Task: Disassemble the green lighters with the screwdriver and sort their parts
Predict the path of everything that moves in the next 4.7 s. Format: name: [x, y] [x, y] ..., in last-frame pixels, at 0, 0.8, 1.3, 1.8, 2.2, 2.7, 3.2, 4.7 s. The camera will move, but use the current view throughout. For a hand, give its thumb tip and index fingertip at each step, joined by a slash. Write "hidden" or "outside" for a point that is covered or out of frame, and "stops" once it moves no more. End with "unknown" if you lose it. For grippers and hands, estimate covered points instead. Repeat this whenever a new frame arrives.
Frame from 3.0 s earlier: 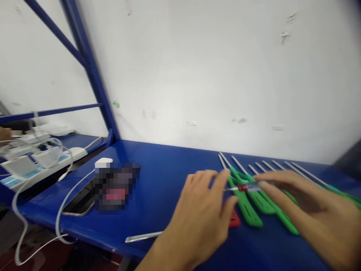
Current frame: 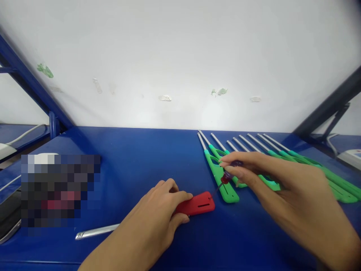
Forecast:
small screwdriver: [228, 175] [224, 181] [224, 182] [224, 179] [223, 182] [223, 186] [225, 184] [224, 178]
left hand: [181, 213]/[193, 206] [181, 213]/[193, 202] [181, 214]/[193, 201] [180, 213]/[194, 198] stops
right hand: [231, 167]/[225, 162] [230, 177]/[215, 168] [233, 175]/[216, 168] [232, 172]/[218, 165] [232, 177]/[217, 173] [223, 183]/[216, 182] [226, 178]/[215, 176] [233, 174]/[223, 168]

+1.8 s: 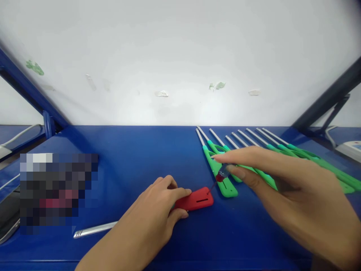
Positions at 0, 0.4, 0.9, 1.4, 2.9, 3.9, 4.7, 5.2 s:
right hand: [230, 167]/[215, 161] [229, 172]/[214, 169] [220, 178]/[213, 177] [224, 173]/[212, 172] [230, 169]/[220, 164] [233, 165]/[222, 157] [230, 163]/[218, 154] [220, 170]/[219, 165]

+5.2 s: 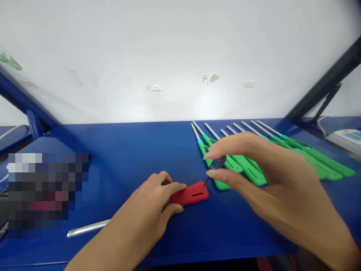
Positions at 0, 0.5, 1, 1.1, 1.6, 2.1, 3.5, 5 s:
red long-neck lighter: [174, 198] [174, 198] [174, 197] [174, 197] [174, 198] [174, 198] [175, 198] [157, 207]
small screwdriver: [214, 166] [214, 165] [215, 165] [216, 166] [212, 167] hidden hidden [223, 167]
left hand: [175, 202]/[188, 187] [174, 201]/[187, 187] [175, 201]/[188, 188] [174, 201]/[188, 188] [174, 202]/[188, 188] [175, 200]/[189, 191] [174, 201]/[189, 189] [198, 189]/[203, 192]
right hand: [212, 164]/[210, 158] [218, 158]/[206, 150] [216, 162]/[208, 153] [218, 160]/[208, 153] [216, 164]/[204, 151] [213, 184]/[193, 181] [219, 181]/[205, 183] [229, 177]/[200, 162]

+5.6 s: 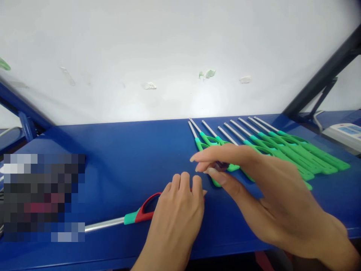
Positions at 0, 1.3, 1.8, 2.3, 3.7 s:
red long-neck lighter: [151, 209] [147, 221] [143, 223] [141, 228] [149, 213]
small screwdriver: [218, 166] [215, 171] [215, 171] [215, 172] [212, 173]
left hand: [197, 188]/[197, 190] [192, 211]/[199, 201] [192, 204]/[195, 210] [191, 206]/[200, 201] [199, 187]/[201, 186]
right hand: [224, 174]/[193, 160] [222, 178]/[194, 168] [218, 176]/[192, 166] stops

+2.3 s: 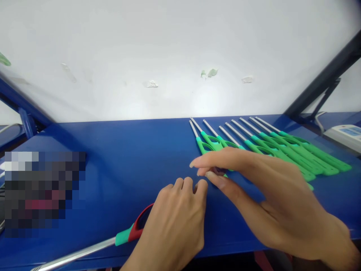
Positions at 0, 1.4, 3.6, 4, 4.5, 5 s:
red long-neck lighter: [141, 226] [149, 211] [156, 228] [159, 223] [160, 222] [155, 223]
small screwdriver: [217, 172] [214, 173] hidden [229, 235] [218, 235] [192, 238]
left hand: [191, 205]/[200, 200] [199, 186]/[201, 185] [149, 241]/[142, 252] [151, 227]/[153, 222] [145, 219]/[153, 218] [140, 219]/[148, 221]

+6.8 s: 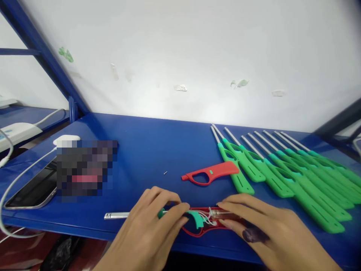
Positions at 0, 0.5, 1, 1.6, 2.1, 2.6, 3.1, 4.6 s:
red long-neck lighter: [190, 221] [192, 219] [200, 220] [202, 222] [201, 218] [196, 215] [191, 216] [192, 218]
small screwdriver: [252, 234] [251, 234] [253, 237] [264, 233] [261, 239] [258, 245] [261, 241] [243, 224]
green lighter trigger: [197, 218] [196, 215] [176, 185] stops
clear lighter fuel tank: [222, 214] [224, 213] [225, 210] [229, 210] [225, 212] [221, 214] [225, 209] [222, 200]
left hand: [179, 212]/[190, 210] [167, 217]/[186, 209] [192, 209]/[203, 202] [197, 209]/[207, 211] [186, 207]/[203, 205] [196, 214]/[208, 213] [172, 196]/[185, 197] [173, 211]/[173, 212]
right hand: [233, 217]/[217, 207] [245, 214]/[219, 207] [231, 218]/[221, 208] [270, 222]/[231, 205] unknown

